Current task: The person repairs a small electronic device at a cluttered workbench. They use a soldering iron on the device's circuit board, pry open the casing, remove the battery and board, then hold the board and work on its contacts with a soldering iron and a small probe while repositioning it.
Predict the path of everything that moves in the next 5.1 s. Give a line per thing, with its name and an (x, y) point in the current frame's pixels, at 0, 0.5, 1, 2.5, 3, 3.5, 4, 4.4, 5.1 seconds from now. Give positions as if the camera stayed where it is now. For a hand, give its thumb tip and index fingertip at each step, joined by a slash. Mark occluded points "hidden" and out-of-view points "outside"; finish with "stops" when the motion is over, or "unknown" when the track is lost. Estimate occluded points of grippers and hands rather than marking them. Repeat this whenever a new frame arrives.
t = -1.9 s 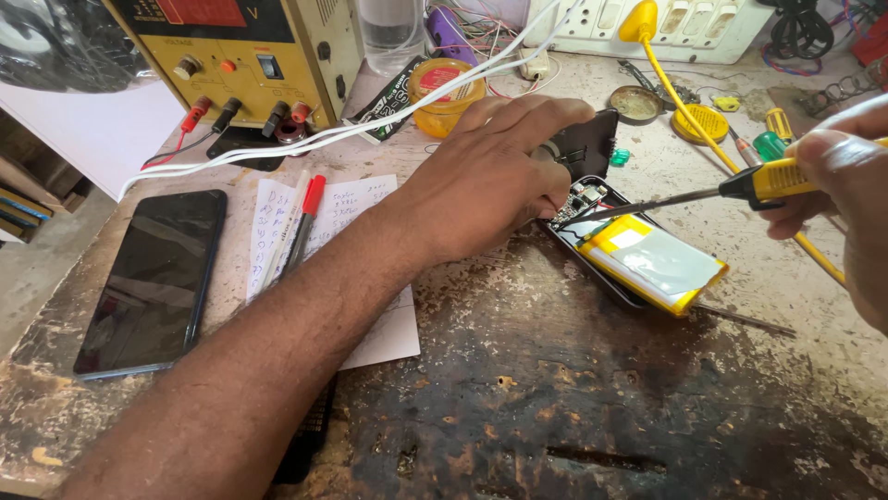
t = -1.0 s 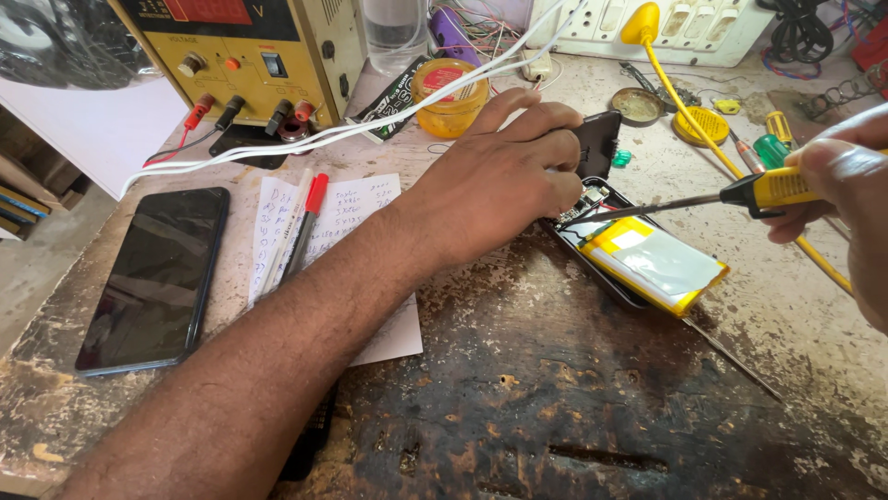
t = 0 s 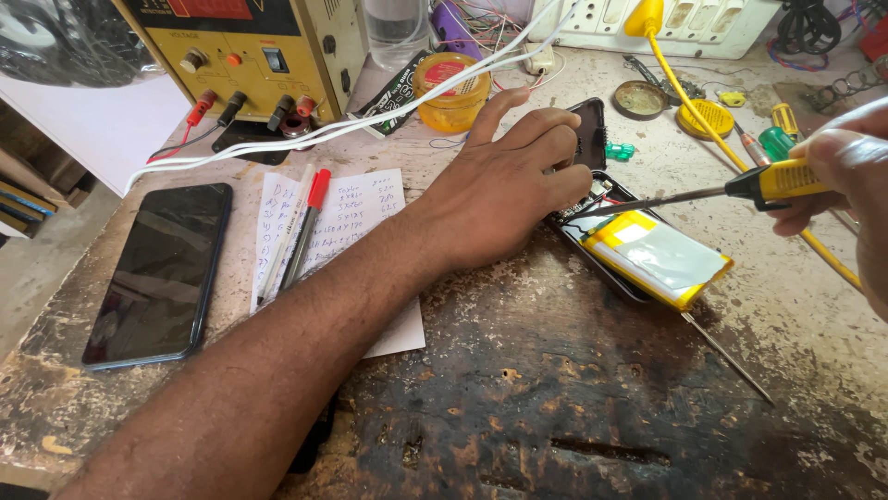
yellow soldering iron: (785, 181) (786, 180) (783, 179) (857, 168) (818, 187) (811, 184) (753, 194) (747, 195) (761, 195)
black device cover with charging coil: (587, 136) (587, 136) (585, 135) (583, 136) (584, 136) (583, 134) (555, 140) (552, 140) (544, 146)
left hand: (553, 195)/(569, 192) (554, 200)/(556, 198) (561, 192)/(562, 186) (543, 197)/(572, 186) (542, 199)/(574, 185) (547, 196)/(567, 188) (507, 213)/(541, 197) (525, 229)/(530, 203) (528, 233)/(534, 218)
right hand: (837, 138)/(813, 145) (773, 116)/(757, 130) (697, 152)/(685, 181) (790, 115)/(773, 149) (746, 135)/(726, 176) (845, 134)/(794, 174) (795, 160)/(796, 181) (783, 163)/(782, 181) (789, 159)/(793, 176)

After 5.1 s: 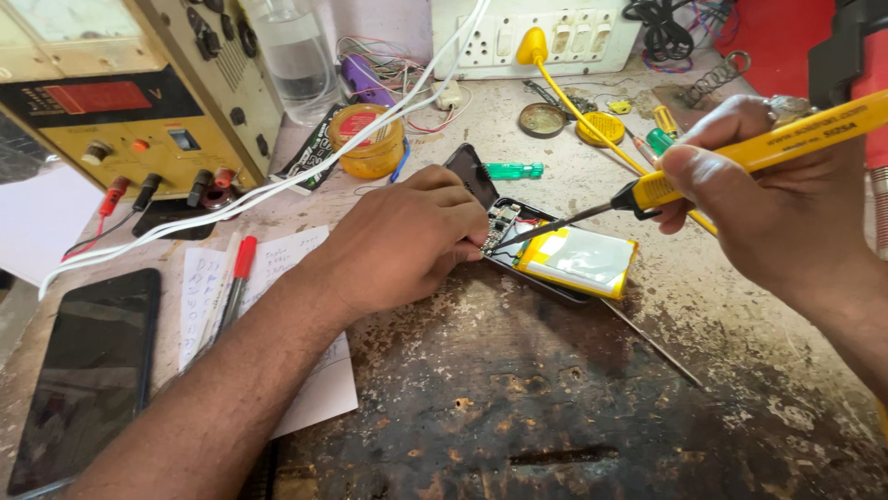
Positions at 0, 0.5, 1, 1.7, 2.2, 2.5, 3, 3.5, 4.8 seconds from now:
left hand: (469, 256)/(471, 241) (474, 248)/(477, 240) (479, 246)/(478, 237) (470, 241)/(477, 230) (465, 238)/(478, 231) (466, 233)/(477, 228) (469, 232)/(483, 222) stops
right hand: (675, 154)/(682, 167) (697, 147)/(695, 160) (691, 149)/(691, 161) (692, 152)/(696, 162) (692, 157)/(693, 163) (691, 157)/(692, 163) (690, 155)/(694, 161) (687, 160)/(695, 163) (684, 160)/(695, 162)

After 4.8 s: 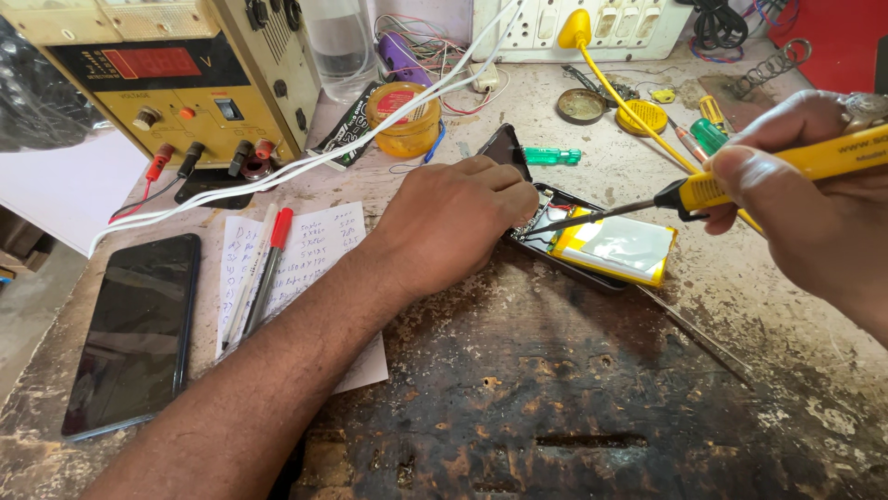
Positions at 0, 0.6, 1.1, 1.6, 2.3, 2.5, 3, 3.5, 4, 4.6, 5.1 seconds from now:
yellow soldering iron: (705, 192) (703, 197) (705, 197) (708, 188) (801, 129) (791, 126) (789, 123) (803, 115) (740, 157) (718, 167) (718, 167)
black device cover with charging coil: (505, 151) (503, 151) (505, 151) (498, 147) (491, 144) (487, 245) stops
left hand: (497, 218)/(517, 207) (496, 219)/(517, 207) (500, 221)/(512, 215) (495, 210)/(511, 197) (495, 209)/(501, 190) (501, 200)/(511, 188) (452, 190)/(465, 127) (476, 207)/(488, 153) (489, 209)/(506, 178) (493, 204)/(503, 193) (495, 204)/(506, 193)
right hand: (728, 154)/(739, 157) (728, 165)/(739, 163) (732, 163)/(741, 164) (736, 151)/(744, 150) (847, 88)/(812, 117) (834, 91)/(799, 109) (833, 86)/(797, 98) (857, 80)/(825, 104) (780, 105)/(776, 125) (762, 122)/(759, 134) (757, 128)/(755, 135)

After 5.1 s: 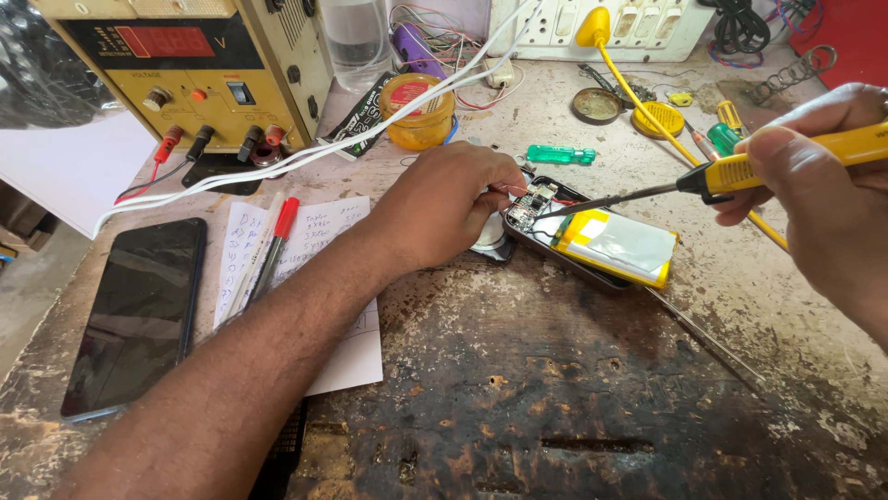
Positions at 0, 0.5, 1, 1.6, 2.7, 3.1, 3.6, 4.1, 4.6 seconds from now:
yellow soldering iron: (733, 174) (730, 185) (729, 189) (723, 193) (708, 192) (707, 191) (711, 191) stops
right hand: (775, 134)/(773, 143) (760, 145)/(763, 149) (759, 152)/(770, 162) (751, 157)/(760, 156) (730, 158)/(747, 152) (722, 164)/(742, 154) (734, 160)/(753, 154) stops

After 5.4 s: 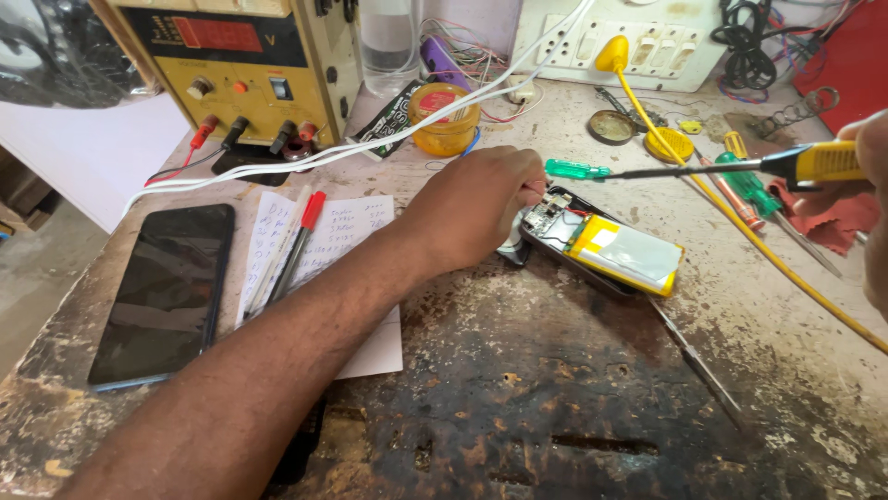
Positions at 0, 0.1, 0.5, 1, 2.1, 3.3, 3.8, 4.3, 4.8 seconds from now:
yellow soldering iron: (824, 162) (832, 154) outside outside outside stops
open device body with battery and circuit board: (602, 244) (602, 244) (602, 244) (602, 244) (635, 229) (723, 240) stops
black device cover with charging coil: (513, 244) (513, 244) (513, 244) (513, 244) (513, 214) (643, 186) (666, 173) (662, 183) (644, 184)
left hand: (526, 197)/(529, 191) (528, 196)/(528, 189) (518, 200)/(516, 196) (514, 203)/(510, 196) (510, 193)/(510, 185) (604, 239)/(606, 217) (635, 248)/(635, 193) (621, 213)/(644, 205) (627, 247)/(639, 178)
right hand: (857, 131)/(829, 145) (883, 120)/(845, 138) outside outside (631, 279)/(639, 205) (649, 245)/(664, 221) (655, 238)/(693, 176) (661, 248)/(670, 213) (660, 256)/(662, 232)

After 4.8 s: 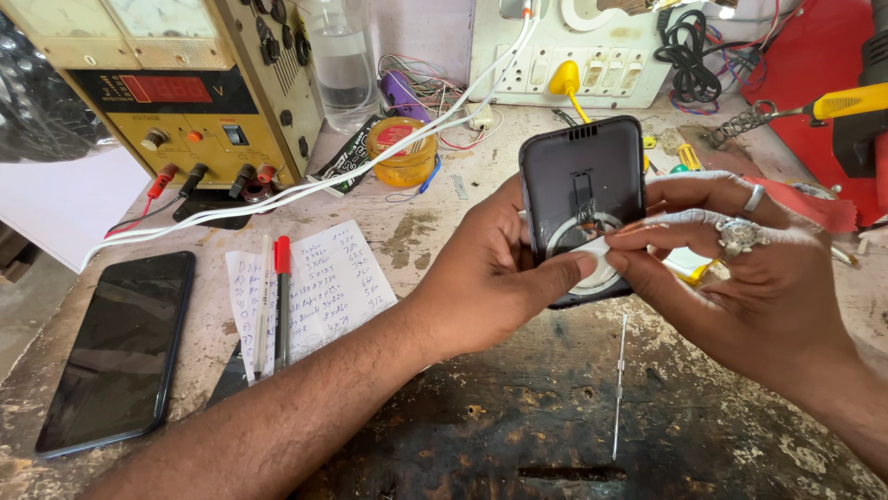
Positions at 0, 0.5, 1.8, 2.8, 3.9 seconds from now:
open device body with battery and circuit board: (679, 257) (679, 257) (679, 257) hidden (632, 235)
black device cover with charging coil: (584, 210) (594, 224) (626, 264) (587, 248) (413, 252)
left hand: (592, 264)/(597, 196) (593, 271)/(565, 163) (605, 304)/(637, 219) (581, 268)/(596, 216) (412, 235)/(429, 225)
right hand: (627, 270)/(627, 246) (639, 257)/(646, 215) (654, 245)/(658, 218) (619, 267)/(605, 252) (615, 286)/(664, 215)

